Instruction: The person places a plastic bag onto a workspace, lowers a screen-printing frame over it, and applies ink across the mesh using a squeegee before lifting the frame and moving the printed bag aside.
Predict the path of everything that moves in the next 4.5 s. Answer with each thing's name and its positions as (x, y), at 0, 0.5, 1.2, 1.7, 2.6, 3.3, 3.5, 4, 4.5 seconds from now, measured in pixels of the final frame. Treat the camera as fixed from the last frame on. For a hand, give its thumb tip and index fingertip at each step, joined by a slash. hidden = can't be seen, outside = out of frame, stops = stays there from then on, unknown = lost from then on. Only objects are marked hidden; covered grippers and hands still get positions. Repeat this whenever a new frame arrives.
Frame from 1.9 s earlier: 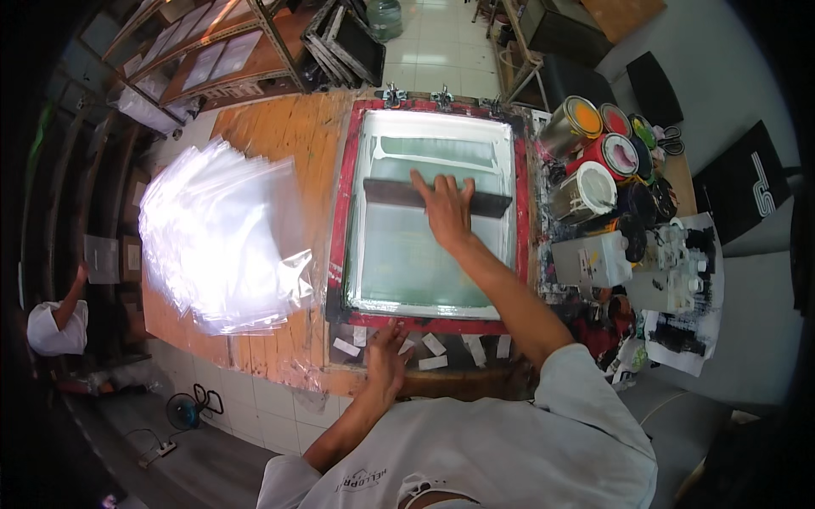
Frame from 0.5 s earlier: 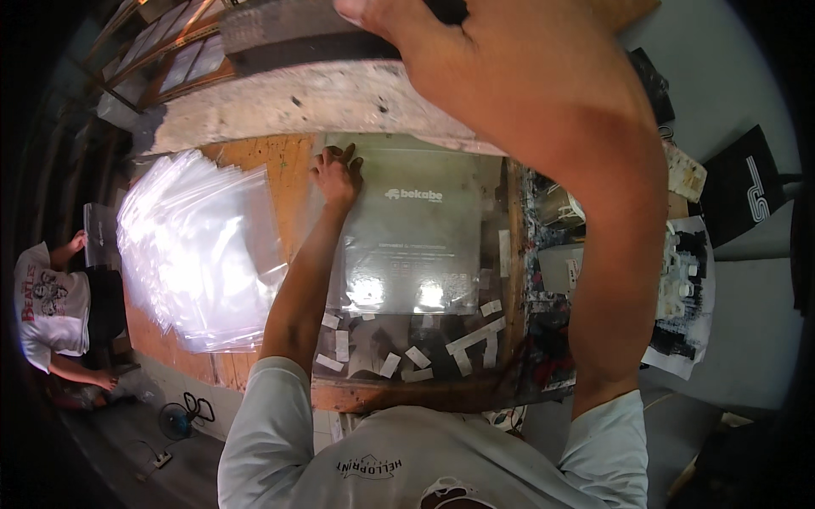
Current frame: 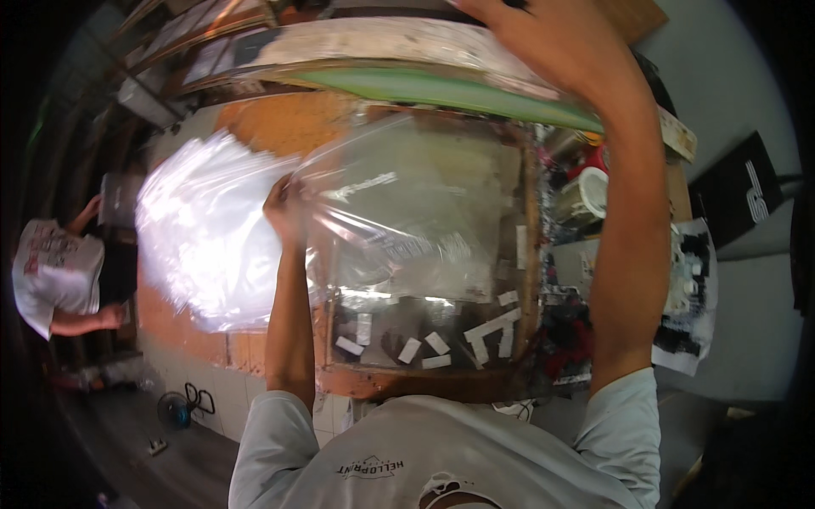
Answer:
red screen-printing frame: (407, 70) (453, 84) (443, 82) (438, 85) (443, 209) (438, 215) stops
dark squeegee: (440, 25) (447, 24) hidden hidden (450, 242) (443, 230) (439, 294) (437, 254) (443, 168)
clear plastic bag: (397, 210) (203, 217) hidden hidden hidden hidden hidden hidden hidden
clear plastic bag: hidden (263, 245) (428, 210) (428, 216) hidden hidden hidden hidden hidden
left hand: (296, 177)/(292, 173) (247, 254)/(222, 249) (464, 266)/(456, 234) (450, 291)/(442, 262) (381, 324)/(396, 320) (394, 327)/(399, 323) (394, 322)/(399, 317) (391, 321)/(398, 314) (389, 325)/(395, 325)
right hand: outside/(493, 7) (464, 13)/outside (473, 6)/(497, 42) (469, 8)/(494, 43) (445, 246)/(429, 214) (443, 237)/(419, 207) (435, 296)/(417, 265) (432, 261)/(416, 233) (438, 177)/(426, 144)

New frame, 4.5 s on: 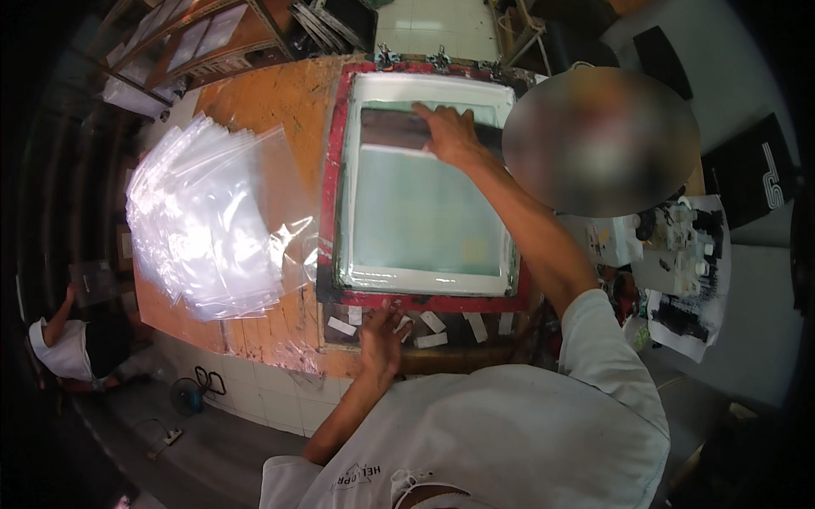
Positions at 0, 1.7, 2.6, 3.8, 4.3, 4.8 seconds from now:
red screen-printing frame: (427, 185) (502, 47) (415, 36) (417, 54) (435, 188) (427, 182)
dark squeegee: (433, 132) hidden hidden (493, 2) (435, 261) (429, 247)
clear plastic bag: (255, 216) hidden (406, 178) (409, 182) hidden hidden
left hand: (381, 304)/(388, 302) (265, 154)/(263, 152) (464, 226)/(465, 193) (447, 259)/(442, 229) (367, 298)/(385, 295) (380, 292)/(388, 289)
right hand: (429, 142)/(414, 108) outside outside outside/(462, 8) (427, 260)/(409, 229) (427, 249)/(404, 222)

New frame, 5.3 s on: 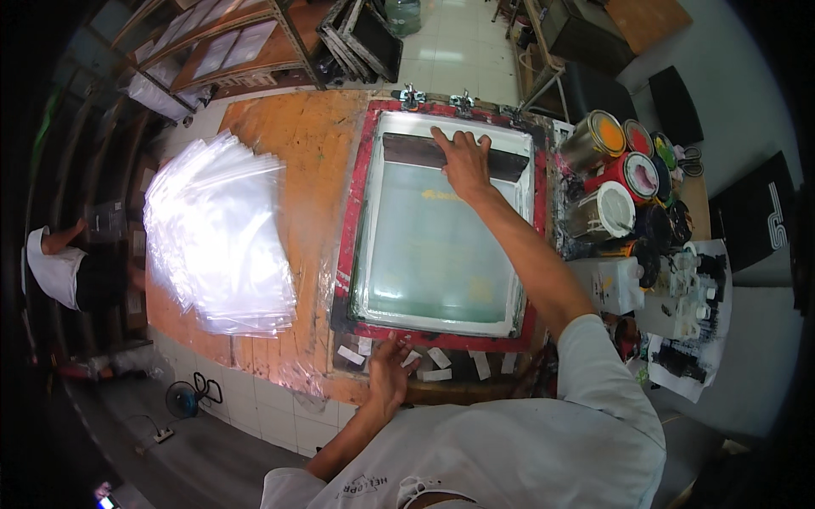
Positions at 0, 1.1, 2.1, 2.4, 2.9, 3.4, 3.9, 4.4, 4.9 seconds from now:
red screen-printing frame: (442, 223) (444, 212) (443, 88) (461, 101) (456, 100) (426, 101) (426, 97) (442, 107) (449, 226)
dark squeegee: (455, 158) (463, 246) (458, 25) (452, 29) (447, 42) (451, 50) (455, 60) (460, 71) (443, 301)
clear plastic bag: hidden (417, 310) (334, 202) (210, 226) hidden hidden hidden hidden hidden
clear plastic bag: hidden hidden hidden hidden (281, 265) (434, 224) (432, 230) (431, 228) hidden
left hand: (388, 335)/(397, 337) (362, 285)/(369, 250) (234, 213)/(237, 210) (215, 274)/(202, 271) (349, 289)/(327, 266) (474, 276)/(467, 242) (456, 304)/(451, 274) (460, 300)/(455, 269) (387, 327)/(396, 323)
right hand: (450, 161)/(435, 128) (408, 248)/(439, 181) (453, 24)/(492, 11) (462, 20)/(498, 11) (445, 43)/(493, 19) (453, 34)/(501, 100) (442, 38)/(492, 77) (440, 41)/(477, 88) (438, 302)/(420, 269)

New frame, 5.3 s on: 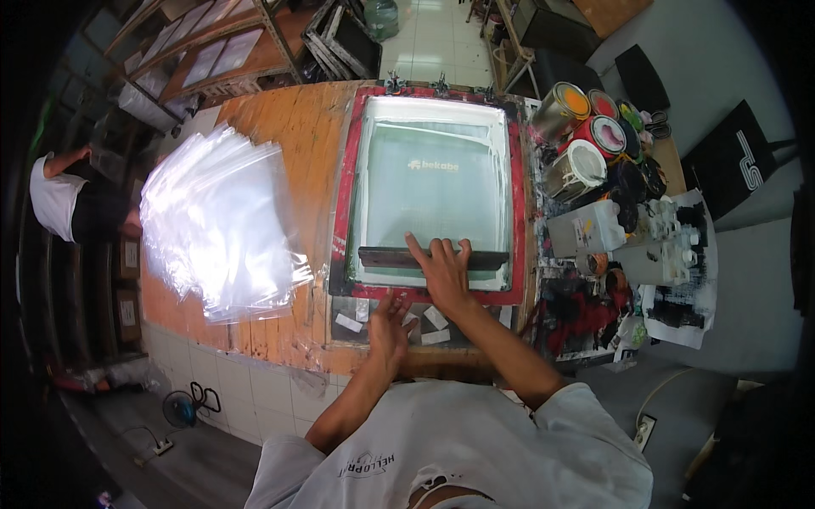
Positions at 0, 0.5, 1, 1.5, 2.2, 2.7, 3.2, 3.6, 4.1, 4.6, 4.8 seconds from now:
red screen-printing frame: (430, 193) (430, 193) (434, 186) (418, 136) (431, 50) (450, 71) (440, 74) (438, 66) (442, 74) stops
dark squeegee: (433, 258) (437, 133) (441, 250) (450, 68) outside outside hidden hidden hidden hidden hidden
clear plastic bag: hidden hidden hidden (422, 213) (390, 183) (206, 197) hidden hidden hidden hidden hidden
clear plastic bag: hidden hidden hidden hidden hidden (197, 262) (419, 185) (481, 164) (475, 178) (469, 191) (470, 195)
clear plastic bag: hidden hidden hidden hidden hidden hidden (325, 209) (343, 200) (340, 208) (262, 230) (258, 231)
left hand: (387, 291)/(394, 291) (386, 299)/(393, 302) (383, 295)/(386, 295) (368, 149)/(371, 138) (312, 151)/(311, 150) (279, 259)/(263, 244) (443, 246)/(447, 216) (448, 255)/(433, 226) (403, 254)/(378, 225) (290, 252)/(268, 234) (420, 261)/(397, 235)
right hand: (430, 261)/(410, 233) (430, 140)/(415, 110) (435, 257)/(415, 214) (411, 67)/(444, 50) outside outside outside/(464, 28) outside/(473, 26) (462, 2)/(464, 29) outside/(462, 27) (444, 2)/(461, 27)

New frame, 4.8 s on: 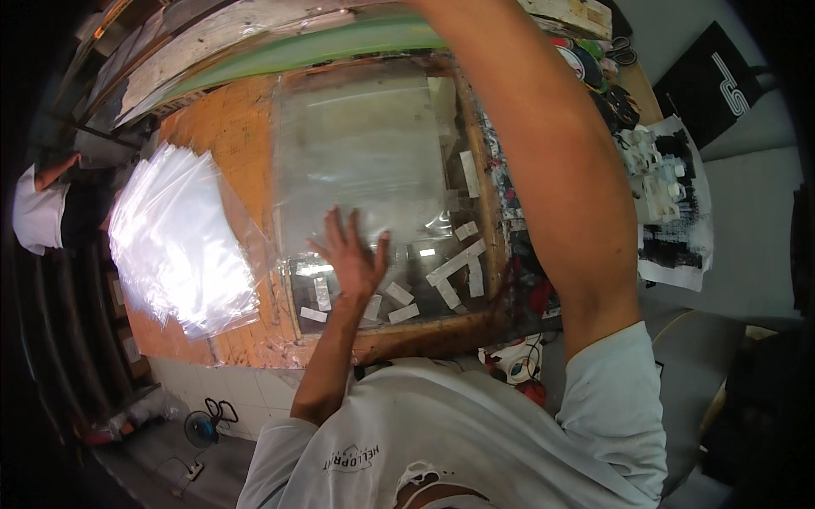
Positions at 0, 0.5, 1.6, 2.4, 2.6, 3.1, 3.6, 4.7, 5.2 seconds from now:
red screen-printing frame: (331, 38) (327, 40) (373, 163) (373, 163) (373, 163) (373, 163) (370, 163) hidden (368, 11)
dark squeegee: hidden hidden (369, 74) (387, 240) (385, 238) (371, 101) (383, 226) hidden outside
clear plastic bag: (362, 165) (370, 159) hidden hidden hidden hidden hidden (350, 155) (181, 210)
left hand: (375, 236)/(345, 214) (404, 242)/(375, 215) (349, 287)/(358, 284) (349, 277)/(356, 268) (349, 276)/(357, 268) (349, 286)/(359, 280) (341, 284)/(346, 284) (302, 98)/(302, 95) (160, 248)/(156, 253)
right hand: outside outside (373, 84)/(345, 63) (383, 243)/(356, 216) (382, 238)/(355, 212) (364, 112)/(344, 83) (381, 234)/(348, 197) unknown

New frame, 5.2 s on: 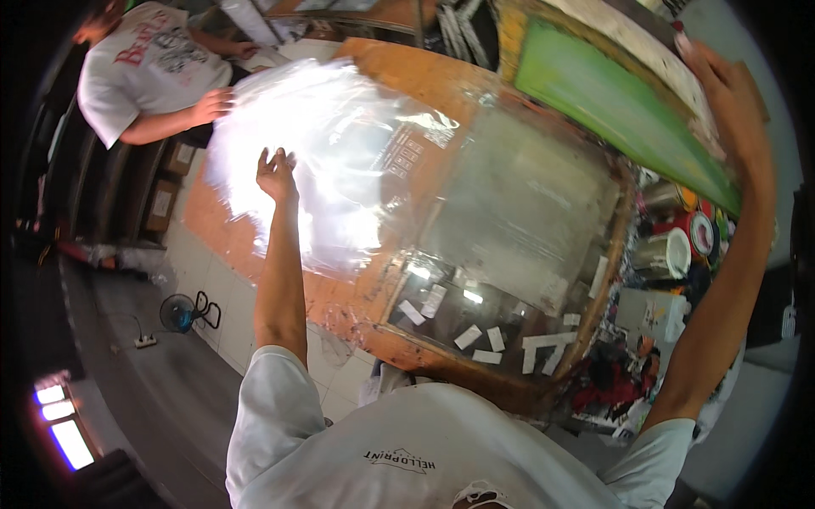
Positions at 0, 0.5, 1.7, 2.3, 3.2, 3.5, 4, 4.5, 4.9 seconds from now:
red screen-printing frame: (624, 108) (617, 119) (605, 122) (614, 170) (535, 216) (535, 216) (535, 216) (567, 217) (608, 156)
dark squeegee: (662, 25) (676, 77) hidden (668, 156) (528, 250) (558, 170) (554, 180) (559, 289) (666, 129)
clear plastic bag: hidden (461, 211) (515, 216) (524, 216) hidden hidden hidden hidden (523, 232)
left hand: (283, 149)/(272, 150) (504, 259)/(510, 230) (517, 294)/(521, 257) (523, 294)/(520, 251) (464, 298)/(465, 297) (459, 305)/(461, 306) (467, 308)/(459, 309) (485, 300)/(484, 286) (510, 135)/(506, 123)
right hand: (665, 31)/(673, 43) (683, 76)/(694, 82) (672, 72)/(669, 105) (626, 128)/(638, 105) (522, 252)/(518, 220) (550, 174)/(549, 140) (553, 187)/(542, 152) (527, 285)/(551, 243) (644, 100)/(659, 94)

